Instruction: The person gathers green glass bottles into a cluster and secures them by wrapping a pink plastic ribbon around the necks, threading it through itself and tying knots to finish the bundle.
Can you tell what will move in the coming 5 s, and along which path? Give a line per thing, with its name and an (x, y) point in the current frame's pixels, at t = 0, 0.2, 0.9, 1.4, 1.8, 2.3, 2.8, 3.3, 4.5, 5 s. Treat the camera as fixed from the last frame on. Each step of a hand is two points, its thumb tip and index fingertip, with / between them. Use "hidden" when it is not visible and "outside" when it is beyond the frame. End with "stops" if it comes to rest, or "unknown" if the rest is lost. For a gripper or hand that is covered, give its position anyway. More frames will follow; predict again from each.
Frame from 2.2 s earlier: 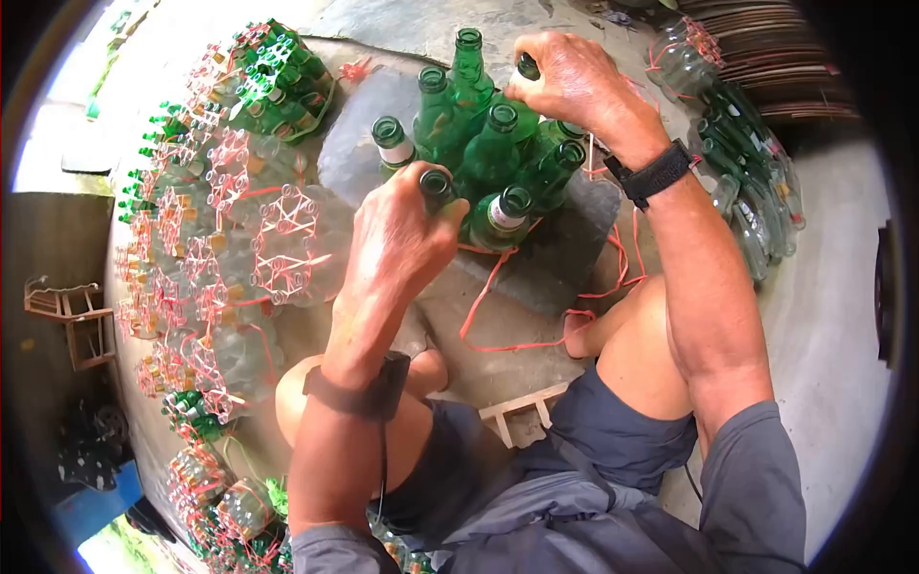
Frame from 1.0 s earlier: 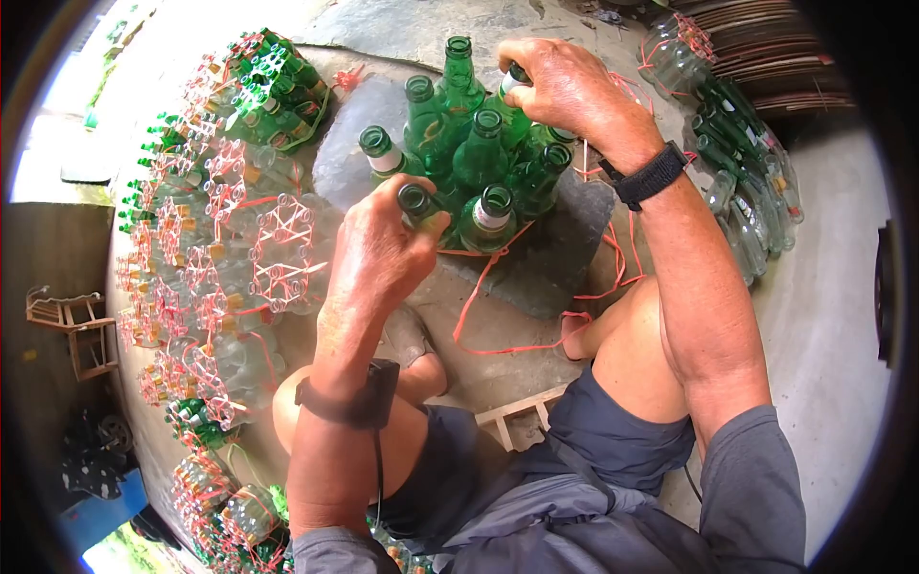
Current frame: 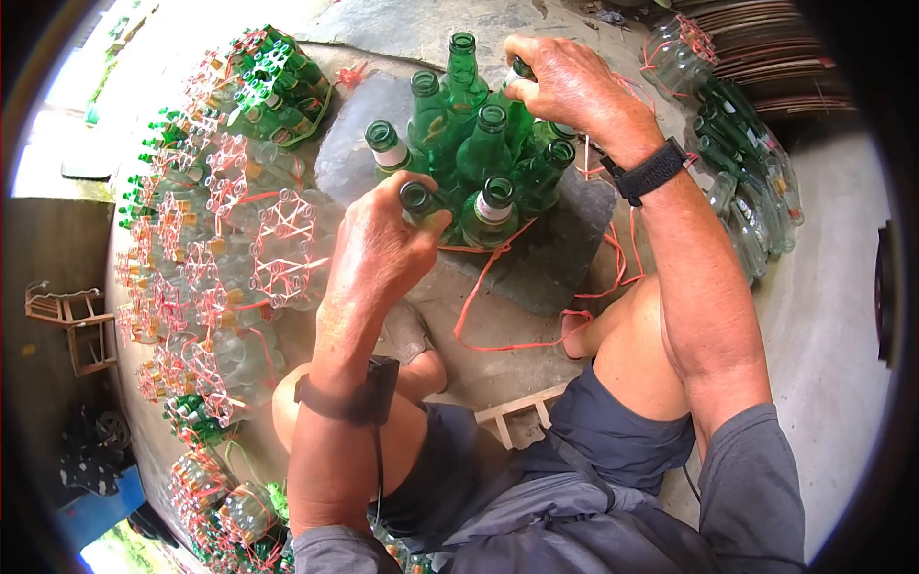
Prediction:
green glass bottle: (484, 149) (484, 149) (484, 149) (484, 149) (484, 149) (475, 156) (458, 167) (449, 172) (487, 164) (487, 164)
left hand: (441, 217)/(427, 195) (441, 219)/(427, 195) (438, 219)/(426, 195) (440, 216)/(426, 193) (438, 215)/(426, 191) (437, 220)/(425, 196) (438, 223)/(427, 195) (440, 217)/(421, 190) (452, 177)/(460, 117) (454, 152)/(444, 109)
right hand: (513, 86)/(521, 60) (517, 85)/(521, 58) (523, 82)/(523, 55) (517, 97)/(528, 64) (472, 106)/(514, 98) (467, 130)/(498, 109) (456, 141)/(466, 122) (445, 145)/(458, 127) (718, 114)/(715, 100) (729, 291)/(740, 282)

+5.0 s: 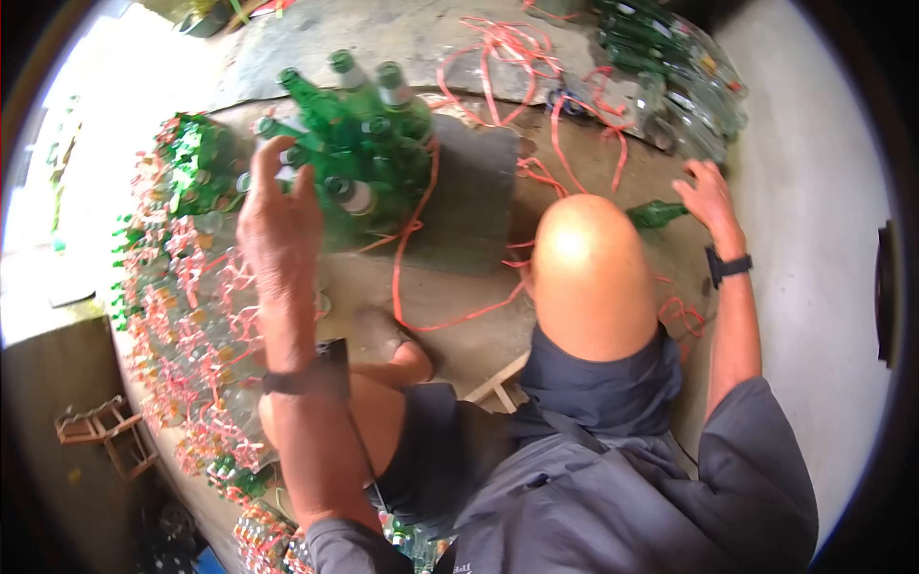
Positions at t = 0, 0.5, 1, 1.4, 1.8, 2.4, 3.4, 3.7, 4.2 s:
green glass bottle: (655, 215) (652, 213) (652, 213) (653, 212) (646, 177) outside (257, 119) (258, 124) (264, 119)
left hand: (305, 169)/(284, 140) (315, 167)/(294, 147) (314, 164)/(294, 149) stops
right hand: (678, 183)/(686, 169) (675, 208)/(686, 199) (668, 207)/(677, 204) (668, 207)/(679, 207) (680, 161)/(692, 161) unknown

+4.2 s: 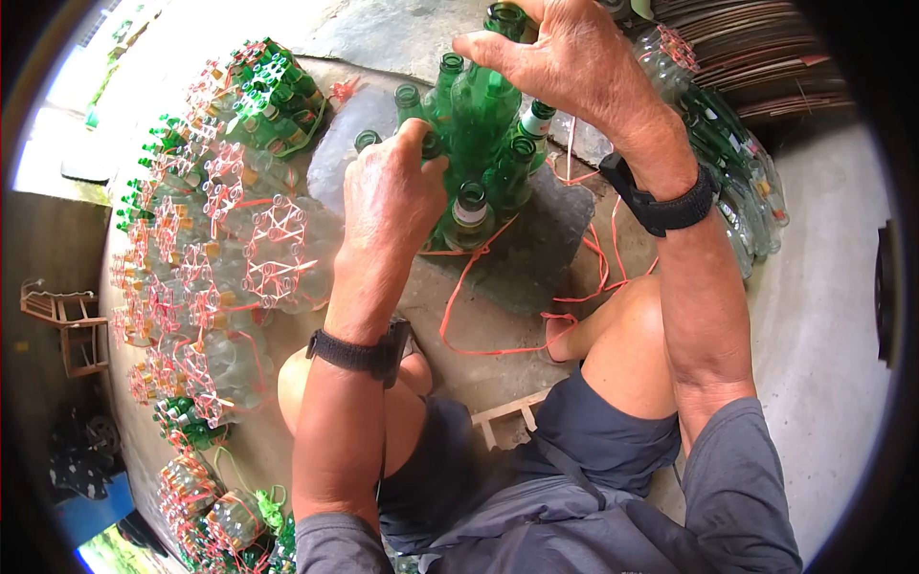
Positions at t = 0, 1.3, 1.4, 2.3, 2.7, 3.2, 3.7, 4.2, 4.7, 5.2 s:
green glass bottle: (487, 93) (477, 136) stops
left hand: (438, 160)/(424, 135) (443, 160)/(427, 134) (444, 159)/(428, 133) (450, 155)/(432, 129) (447, 160)/(432, 131) (444, 161)/(432, 133) (443, 143)/(428, 115) (428, 123)/(413, 94) stops
right hand: (475, 38)/(511, 29) (467, 124)/(488, 103) (459, 119)/(491, 95) (459, 119)/(490, 98) (461, 65)/(476, 59) (454, 61)/(447, 50) (454, 60)/(446, 47) (446, 62)/(440, 44) (442, 65)/(437, 47) (473, 42)/(470, 28)

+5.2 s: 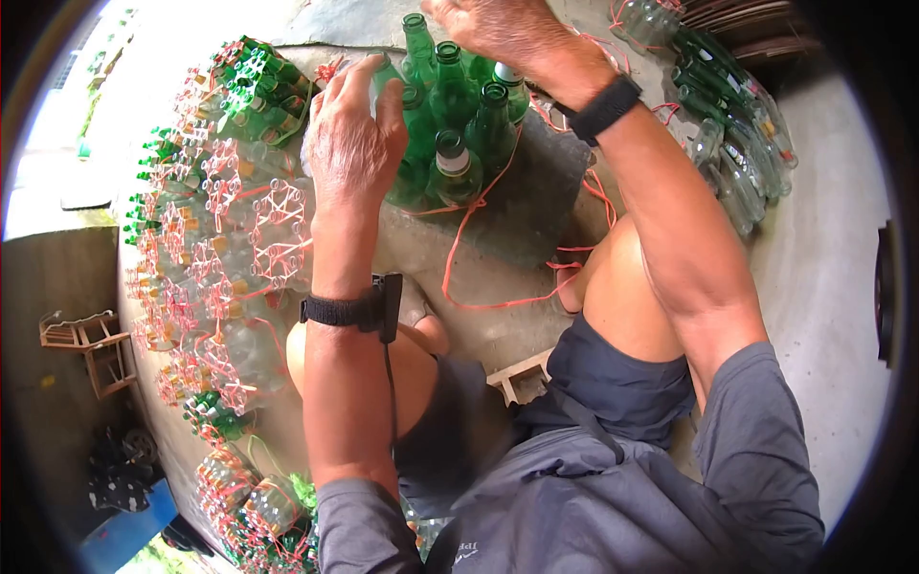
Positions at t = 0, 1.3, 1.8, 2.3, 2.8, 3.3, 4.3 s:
pink plastic ribbon: (447, 280) (474, 261) (476, 220) (494, 198) (475, 179) (467, 166) (449, 153)
left hand: (394, 83)/(376, 56) (324, 96)/(316, 86) (411, 151)/(406, 140) (466, 192)/(429, 133) (483, 177)/(437, 136) (478, 171)/(441, 139) (471, 168)/(446, 143)
right hand: (426, 1)/outside (474, 268)/(475, 260) (493, 214)/(489, 204) (514, 182)/(523, 176) (486, 165)/(492, 159) (478, 151)/(476, 143) (440, 129)/(450, 119)

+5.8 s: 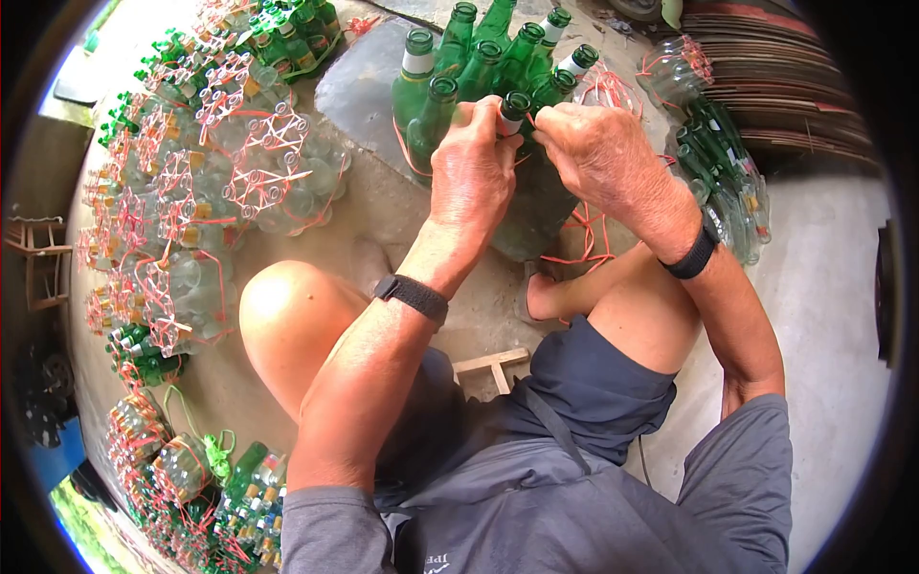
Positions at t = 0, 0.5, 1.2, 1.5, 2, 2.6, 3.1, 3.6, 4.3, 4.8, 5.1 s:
pink plastic ribbon: (530, 121) (524, 134) (528, 135) (532, 141) (565, 134) (607, 77) outside outside (434, 22) stops
left hand: (513, 137)/(506, 107) (513, 138)/(502, 114) (509, 141)/(492, 107) (525, 153)/(522, 120) (519, 142)/(517, 133) (491, 115)/(516, 121) (473, 113)/(506, 123) (451, 114)/(495, 119) (444, 111)/(491, 123) (448, 111)/(487, 118) (454, 111)/(489, 115)
right hand: (549, 137)/(556, 137) (548, 165)/(551, 160) (546, 155)/(562, 160) (542, 161)/(555, 157) (629, 154)/(639, 153) (725, 86)/(733, 104) outside outside outside (514, 9)/(529, 15) (521, 11)/(535, 20)

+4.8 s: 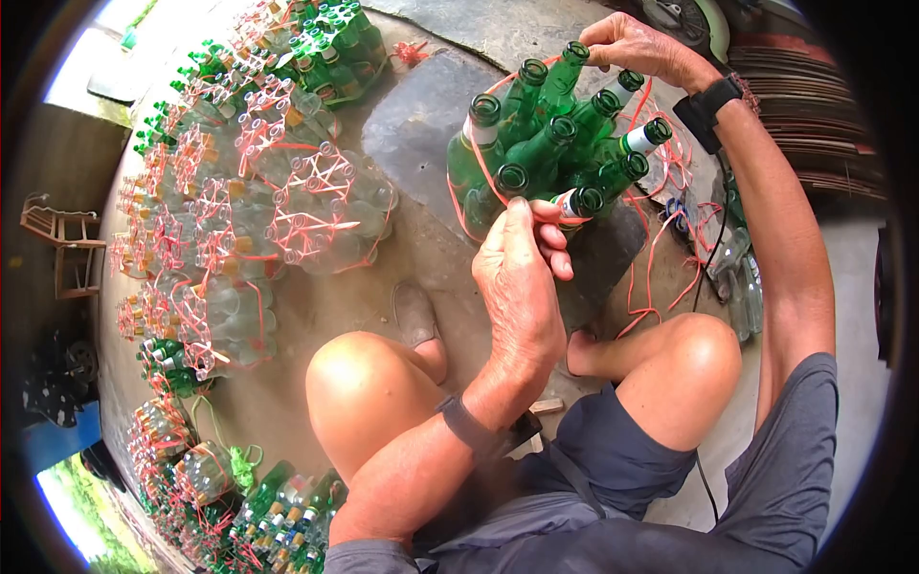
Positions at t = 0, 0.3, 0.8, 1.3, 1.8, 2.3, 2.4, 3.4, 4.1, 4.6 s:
left hand: (513, 200)/(555, 210) (520, 200)/(557, 206) (516, 200)/(551, 202) (557, 208)/(557, 189) (575, 220)/(552, 185) (583, 217)/(562, 184) (584, 220)/(564, 186) stops
right hand: (580, 60)/(594, 67) (587, 63)/(601, 74) (608, 64)/(599, 73) (651, 105)/(634, 92) (648, 152)/(638, 112) (647, 154)/(650, 128) (650, 150)/(651, 133) (651, 148)/(655, 149) (655, 176)/(660, 180) (643, 171)/(649, 176)

